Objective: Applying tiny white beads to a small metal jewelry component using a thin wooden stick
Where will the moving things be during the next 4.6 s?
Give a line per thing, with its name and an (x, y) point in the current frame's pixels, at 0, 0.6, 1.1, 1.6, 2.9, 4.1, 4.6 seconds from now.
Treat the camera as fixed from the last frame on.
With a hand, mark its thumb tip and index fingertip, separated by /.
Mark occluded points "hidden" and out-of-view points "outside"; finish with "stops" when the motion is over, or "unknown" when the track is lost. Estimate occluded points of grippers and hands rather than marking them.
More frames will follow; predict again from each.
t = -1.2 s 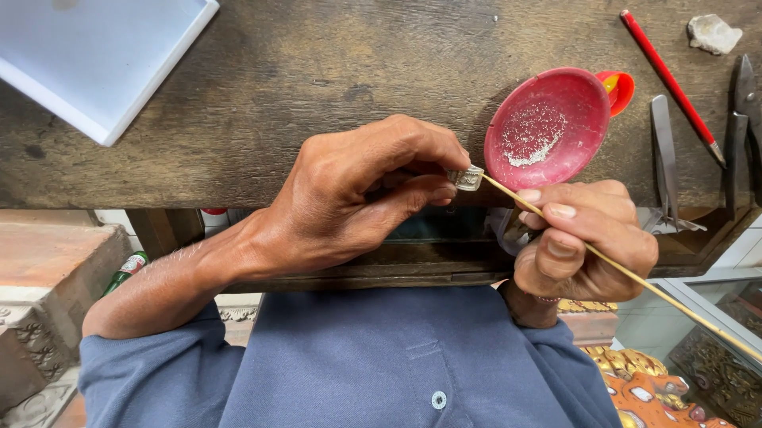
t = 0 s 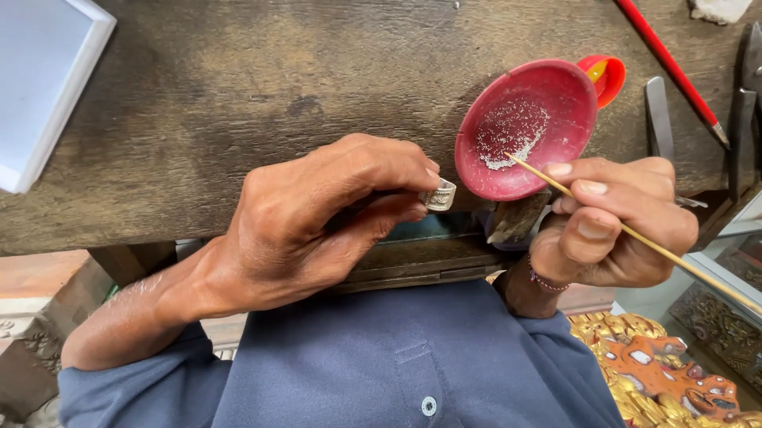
thin wooden stick: (637, 235) (631, 224) (625, 220) (620, 215) (622, 214) (630, 214) (630, 210)
right hand: (608, 209)/(591, 194) (602, 193)/(589, 186) (598, 189)/(587, 179) (590, 188)/(586, 178) (593, 187)/(590, 176) (606, 187)/(599, 180) (606, 185)/(599, 179)

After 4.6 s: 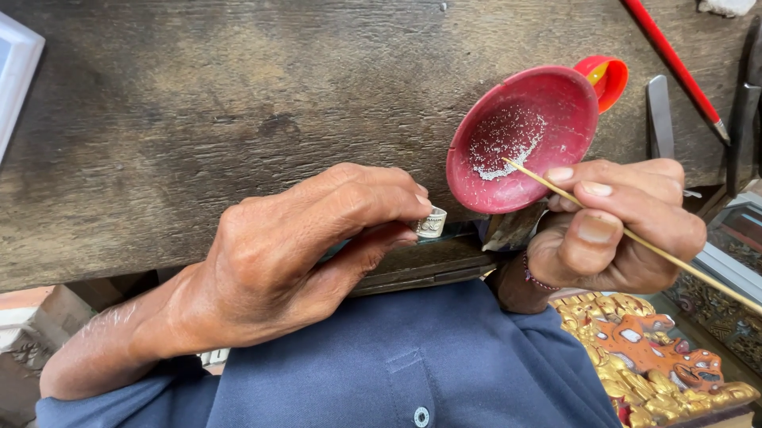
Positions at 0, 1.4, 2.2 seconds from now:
small patterned silver ring: (431, 222) (431, 223) (430, 242)
thin wooden stick: (635, 237) (630, 238) (625, 288)
left hand: (401, 233)/(417, 213) (402, 235)/(417, 214) (407, 246)/(413, 230)
right hand: (610, 212)/(599, 198) (603, 213)/(595, 201) (612, 285)/(603, 245)

